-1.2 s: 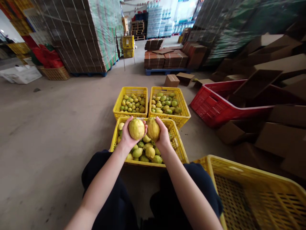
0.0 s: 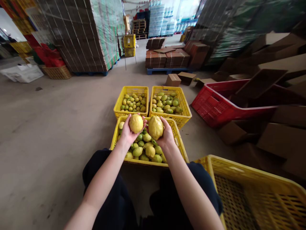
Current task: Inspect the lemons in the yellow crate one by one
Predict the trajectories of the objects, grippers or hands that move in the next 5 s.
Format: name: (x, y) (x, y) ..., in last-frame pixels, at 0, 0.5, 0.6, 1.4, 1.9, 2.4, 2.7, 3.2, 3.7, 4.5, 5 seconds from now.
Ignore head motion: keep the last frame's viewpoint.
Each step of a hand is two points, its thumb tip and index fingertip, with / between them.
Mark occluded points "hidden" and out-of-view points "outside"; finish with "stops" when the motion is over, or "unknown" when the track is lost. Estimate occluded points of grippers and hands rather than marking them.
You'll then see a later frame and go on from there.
smaller yellow lemon: (136, 123) (136, 124) (136, 124) (133, 123) (136, 124) (138, 125) (137, 125) (136, 127) (135, 130) (134, 125) (133, 122)
large bumpy yellow lemon: (155, 127) (154, 128) (155, 128) (158, 125) (159, 129) (155, 129) (157, 125) (153, 128) (153, 134) (150, 130) (157, 127)
left hand: (132, 114)/(139, 114) (132, 116)/(139, 115) (131, 117)/(138, 115) (129, 118)/(135, 114) (131, 120)/(137, 118) (133, 121)/(138, 119) (131, 115)/(137, 116) (130, 118)/(139, 119) (130, 119)/(140, 122) (128, 117)/(134, 113) (128, 114)/(134, 109)
right hand: (159, 117)/(155, 118) (157, 119)/(153, 120) (158, 119)/(154, 119) (162, 116)/(155, 116) (163, 122)/(159, 122) (160, 123)/(157, 123) (163, 118)/(159, 114) (154, 126)/(151, 118) (148, 135)/(152, 126) (155, 120)/(152, 119) (163, 118)/(156, 113)

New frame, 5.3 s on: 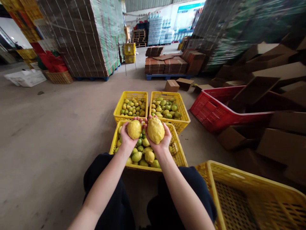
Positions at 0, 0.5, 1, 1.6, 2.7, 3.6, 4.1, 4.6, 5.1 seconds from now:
smaller yellow lemon: (134, 129) (136, 127) (137, 128) (138, 128) (134, 107) hidden hidden hidden hidden
large bumpy yellow lemon: (155, 130) (156, 129) (155, 130) (156, 130) (174, 130) hidden hidden (161, 111) (161, 111)
left hand: (129, 122)/(134, 118) (132, 121)/(135, 114) (134, 121)/(138, 116) (134, 121)/(139, 115) (127, 110)/(131, 114) (118, 159)/(117, 157) (119, 158)/(119, 156) (121, 154)/(122, 154) (119, 155)/(118, 153)
right hand: (161, 123)/(157, 117) (163, 122)/(160, 115) (161, 122)/(159, 115) (161, 123)/(158, 115) (188, 126)/(184, 118) unknown

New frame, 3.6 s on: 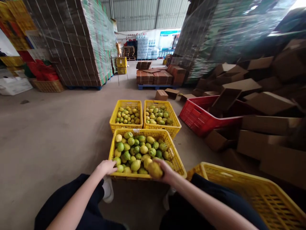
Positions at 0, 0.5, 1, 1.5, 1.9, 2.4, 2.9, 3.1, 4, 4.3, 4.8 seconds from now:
large yellow-green lemon: hidden hidden hidden (159, 136) (175, 150) (172, 152) (169, 150) (165, 146) (149, 143) (149, 143) hidden
small green lemon: hidden hidden hidden hidden hidden hidden (146, 133) (141, 139) (136, 141) (136, 141) (136, 134)
left hand: (116, 169)/(115, 167) (118, 167)/(117, 166) (121, 163)/(121, 163) (118, 164)/(116, 163) (124, 167)/(123, 164) (130, 162)/(128, 154) (146, 133)/(146, 129) (135, 127)/(144, 132) (131, 130)/(141, 136) (132, 130)/(140, 135) (131, 128)/(137, 127)

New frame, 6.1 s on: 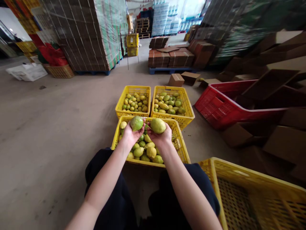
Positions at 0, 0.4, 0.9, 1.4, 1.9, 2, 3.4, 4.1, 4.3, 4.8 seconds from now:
large yellow-green lemon: (158, 126) (154, 127) (154, 128) (153, 126) (155, 126) (154, 126) (155, 124) (159, 125) (158, 126) (152, 130)
small green lemon: (137, 123) (136, 123) (136, 125) (136, 126) (135, 123) (135, 123) (141, 120) (140, 122) (139, 123) (138, 130)
left hand: (135, 121)/(141, 117) (134, 114)/(140, 114) (135, 117)/(140, 115) (133, 119)/(137, 117) (132, 120)/(138, 117) (131, 119)/(138, 116) (139, 114)/(139, 110) (137, 113)/(142, 114) (135, 116)/(142, 115) (132, 120)/(142, 123)
right hand: (161, 120)/(154, 119) (158, 116)/(152, 117) (156, 119)/(151, 120) (158, 120)/(153, 120) (158, 120)/(153, 119) (157, 121)/(152, 119) (155, 115)/(153, 117) (162, 115)/(159, 117) (161, 116)/(156, 117) (160, 123)/(150, 123)

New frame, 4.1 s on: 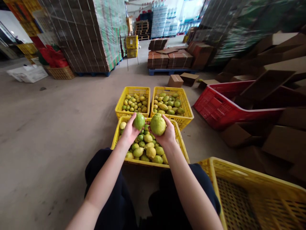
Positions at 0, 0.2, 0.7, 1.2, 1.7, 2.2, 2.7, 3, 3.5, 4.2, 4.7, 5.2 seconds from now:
large yellow-green lemon: (158, 125) (157, 125) (151, 129) (151, 133) (149, 133) (150, 132) (149, 126) (150, 125) (149, 128) (151, 126) (154, 126) (153, 128)
small green lemon: (139, 121) (139, 123) (138, 129) (137, 132) (136, 131) (137, 129) (136, 123) (139, 121) (139, 124) (137, 121) (134, 123) (134, 125)
left hand: (137, 113)/(142, 114) (135, 116)/(141, 115) (131, 119)/(141, 123) (131, 122)/(143, 128) (133, 121)/(142, 127) (134, 120)/(143, 125) (130, 116)/(137, 115) (135, 117)/(139, 116) (140, 116)/(140, 115) (134, 116)/(137, 115) (131, 115)/(138, 116) (133, 116)/(135, 117)
right hand: (161, 115)/(158, 117) (160, 116)/(155, 117) (159, 123)/(149, 122) (158, 131)/(147, 126) (158, 131)/(146, 125) (157, 129)/(147, 125) (151, 119)/(149, 119) (152, 119)/(148, 120) (149, 119)/(145, 120) (151, 118)/(149, 119) (157, 121)/(152, 119) (153, 119)/(150, 120)

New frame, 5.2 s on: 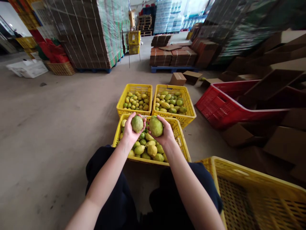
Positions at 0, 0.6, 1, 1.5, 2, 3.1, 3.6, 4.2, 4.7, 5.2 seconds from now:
left hand: (136, 114)/(138, 115) (140, 114)/(141, 117) (135, 113)/(137, 116) (136, 118)/(140, 117) (135, 117)/(138, 116) (139, 119)/(140, 119) (136, 120)/(138, 117) (135, 115)/(137, 115) (135, 116)/(140, 116) (137, 117)/(139, 117)
right hand: (157, 117)/(154, 118) (159, 119)/(155, 118) (159, 118)/(159, 119) (157, 121)/(156, 120) (157, 119)/(156, 119) (159, 119)/(156, 118) (163, 118)/(158, 117) (157, 117)/(156, 117) stops

